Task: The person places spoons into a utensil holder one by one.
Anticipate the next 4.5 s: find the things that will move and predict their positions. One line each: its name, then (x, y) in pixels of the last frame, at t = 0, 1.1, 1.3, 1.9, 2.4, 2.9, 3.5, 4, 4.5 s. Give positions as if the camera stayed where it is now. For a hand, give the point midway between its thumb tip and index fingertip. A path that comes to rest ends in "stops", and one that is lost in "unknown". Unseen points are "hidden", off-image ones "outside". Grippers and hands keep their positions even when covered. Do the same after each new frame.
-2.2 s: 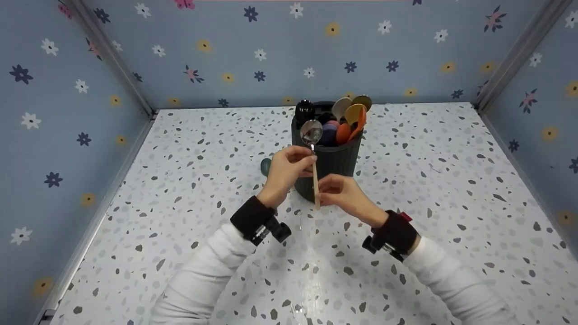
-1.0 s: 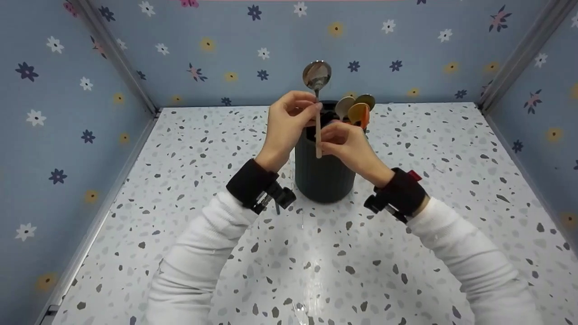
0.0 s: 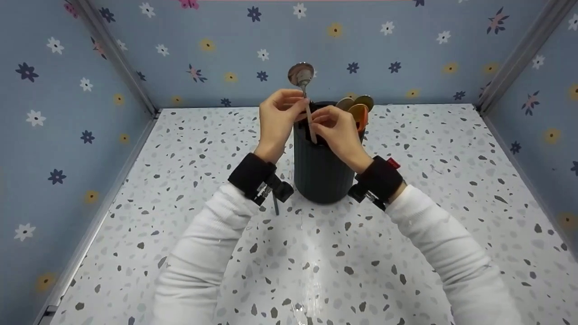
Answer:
dark teal spoon: (275, 202) (275, 202) (275, 202) (275, 202) (275, 202) (274, 185) (275, 185) (275, 189) (282, 194)
left hand: (295, 95) (272, 133) (273, 139) (271, 158) (268, 169) (265, 176) (267, 179) (268, 186) (279, 191)
right hand: (305, 117) (302, 159) (302, 168) (308, 185) (313, 192) (315, 196) (319, 200) (318, 203) (318, 206)

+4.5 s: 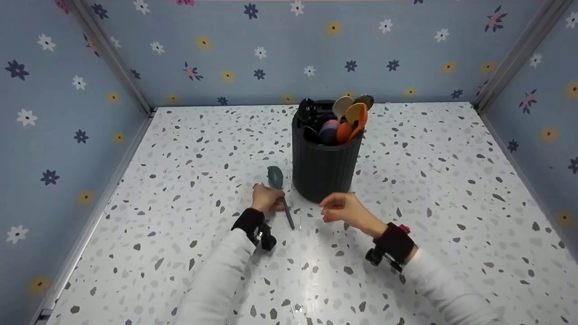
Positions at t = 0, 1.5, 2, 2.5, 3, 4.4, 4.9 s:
dark teal spoon: (282, 197) (303, 198) (307, 194) (310, 188) (310, 179) (326, 131) (328, 104)
left hand: (277, 190) (298, 192) (301, 187) (304, 181) (305, 174) (320, 128) (322, 102)
right hand: (317, 206) (310, 214) (312, 210) (314, 205) (313, 199) (324, 156) (327, 129)

